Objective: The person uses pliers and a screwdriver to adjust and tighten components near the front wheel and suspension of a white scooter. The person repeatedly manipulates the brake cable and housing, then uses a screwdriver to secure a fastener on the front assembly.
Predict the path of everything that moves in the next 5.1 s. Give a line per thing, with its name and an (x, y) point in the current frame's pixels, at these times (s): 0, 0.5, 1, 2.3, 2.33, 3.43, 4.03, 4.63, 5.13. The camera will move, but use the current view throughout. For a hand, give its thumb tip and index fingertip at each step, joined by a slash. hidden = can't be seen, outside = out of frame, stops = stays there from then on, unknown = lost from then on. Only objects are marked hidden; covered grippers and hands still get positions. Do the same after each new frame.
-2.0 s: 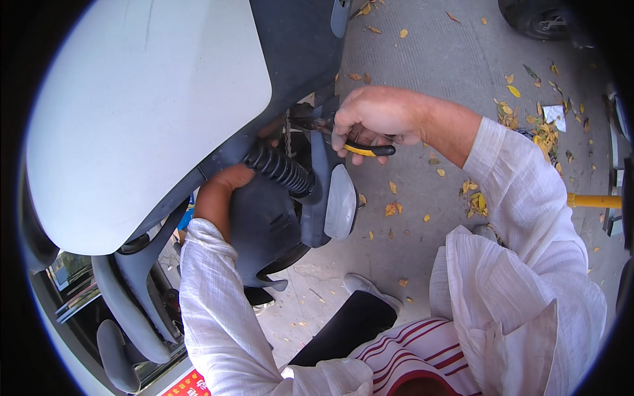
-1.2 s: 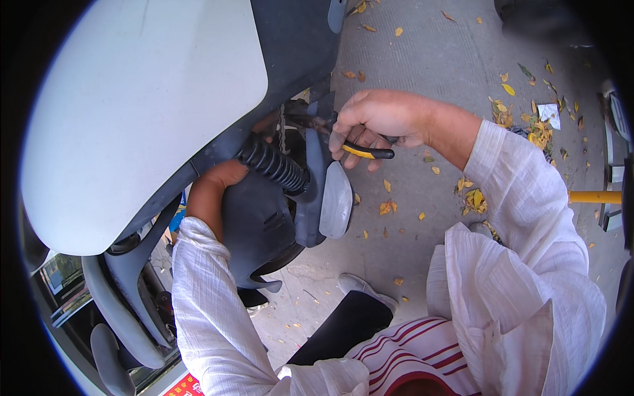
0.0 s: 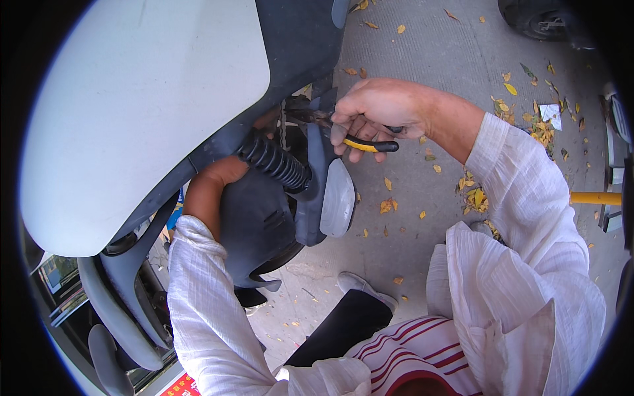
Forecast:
long-nose pliers with yellow and black handles: (337, 127) (335, 126) (337, 121) (337, 124) (336, 124) (318, 123) (434, 119) stops
left hand: (265, 136)/(271, 111) (267, 138)/(273, 109) (268, 135)/(278, 106) (266, 134)/(274, 107) (265, 135)/(273, 108) (265, 131)/(274, 107) (223, 180)/(218, 161) (274, 276)/(271, 260) (268, 339)/(263, 353)
right hand: (337, 116)/(338, 140) (329, 115)/(339, 137) (341, 129)/(351, 143) (333, 113)/(338, 137) (333, 113)/(338, 137) (332, 144)/(354, 138) (436, 138)/(439, 126) (372, 132)/(358, 116) (373, 145)/(374, 136)

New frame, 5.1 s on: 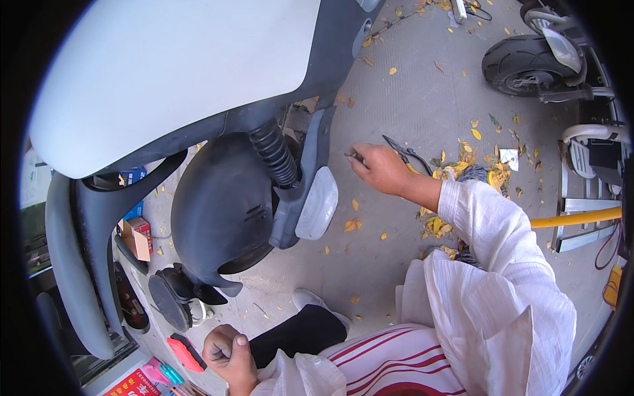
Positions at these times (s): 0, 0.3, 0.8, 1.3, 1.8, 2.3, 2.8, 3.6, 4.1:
long-nose pliers with yellow and black handles: (408, 154) (408, 154) (408, 154) (407, 155) (405, 155) (404, 155) (378, 139) (320, 133) (318, 134)
left hand: (239, 336)/(230, 354) (224, 362)/(222, 375) (225, 388)/(219, 393) (210, 390)/(214, 390) (216, 354)/(220, 365) (253, 307)/(244, 330) (264, 307)/(253, 333) (247, 340)/(237, 355) (255, 342)/(243, 357)
right hand: (352, 164)/(353, 157) (306, 113)/(305, 119) (309, 100)/(307, 109) (297, 104)/(300, 113) (302, 112)/(303, 122) (404, 171)/(411, 151) (385, 153)/(387, 148) (330, 152)/(342, 148) (325, 153)/(337, 148)

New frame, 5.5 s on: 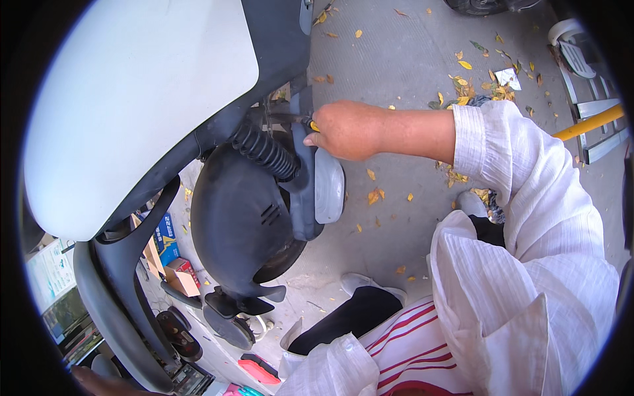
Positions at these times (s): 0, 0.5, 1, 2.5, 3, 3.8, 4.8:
long-nose pliers with yellow and black handles: (309, 123) (290, 118) (299, 117) (279, 121) (345, 118) (305, 160) (288, 104)
right hand: (304, 139)/(338, 140) (299, 127)/(326, 127) (286, 126)/(298, 129) (307, 129)/(313, 128) (354, 138)/(363, 145) (304, 156)/(318, 182) (310, 107)/(316, 103)

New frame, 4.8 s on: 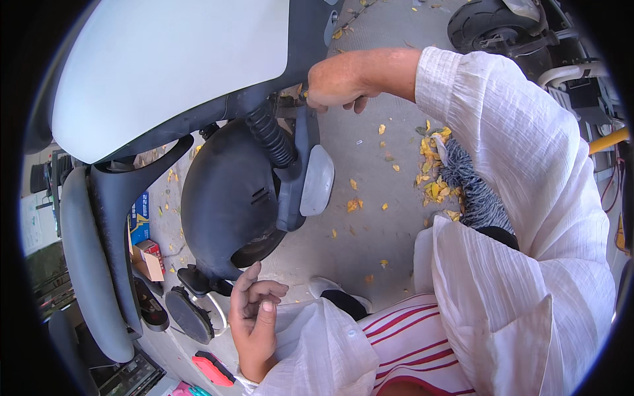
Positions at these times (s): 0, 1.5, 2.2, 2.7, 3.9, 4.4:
long-nose pliers with yellow and black handles: (303, 100) hidden (314, 93) (312, 115) (318, 119) (305, 117)
left hand: (270, 297)/(256, 265) (238, 339)/(233, 291) (241, 357)/(235, 316) (232, 354)/(228, 313) (294, 262)/(284, 245) (286, 269)/(277, 251)
right hand: (323, 106)/(325, 105) (326, 116)/(327, 110) (337, 101)/(339, 98) (311, 129)/(324, 133) (320, 133)/(336, 136) (313, 130)/(326, 127)

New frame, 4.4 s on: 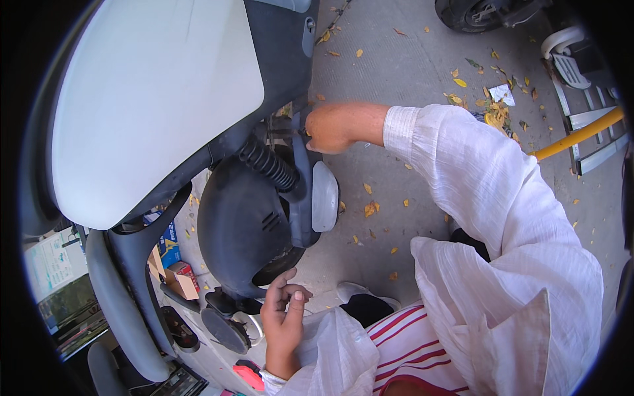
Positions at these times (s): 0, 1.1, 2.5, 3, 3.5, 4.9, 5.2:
long-nose pliers with yellow and black handles: (303, 133) (317, 137) (306, 164) (304, 181) (315, 174) (291, 111) hidden
left hand: (301, 289)/(292, 270) (298, 289)/(290, 272) (305, 275)/(300, 257) (309, 195)/(317, 182) (292, 183)/(318, 203) (250, 305)/(248, 282) (239, 310)/(236, 284)
right hand: (313, 146)/(328, 139) (316, 154)/(336, 147) (294, 159)/(305, 181) (331, 193)/(329, 186) (341, 161)/(340, 195) (329, 109)/(320, 103) (323, 120)/(315, 107)

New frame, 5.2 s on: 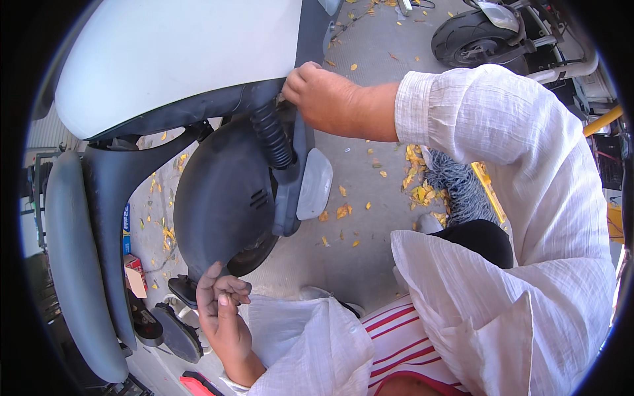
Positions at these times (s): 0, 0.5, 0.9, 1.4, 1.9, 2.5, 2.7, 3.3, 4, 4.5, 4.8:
long-nose pliers with yellow and black handles: hidden hidden hidden (280, 106) (333, 169) (331, 181) (344, 174) (328, 168) (321, 119) (311, 108) (320, 110)
left hand: (220, 292)/(214, 263) (205, 299)/(201, 266) (207, 306)/(203, 276) (261, 277)/(255, 250) (254, 274)/(249, 251) (301, 286)/(296, 273) (331, 260)/(322, 235) (341, 153)/(348, 152) (202, 117)/(233, 106) (248, 100)/(266, 100) (258, 100)/(275, 102)
right hand: (330, 108)/(325, 95) (323, 119)/(306, 103) (319, 118)/(303, 104) (308, 134)/(305, 124) (350, 148)/(351, 150) (346, 185)/(340, 178) (358, 174)/(352, 167) (355, 190)/(339, 145) (343, 137)/(346, 139) (329, 114)/(335, 119) (329, 116)/(327, 120)

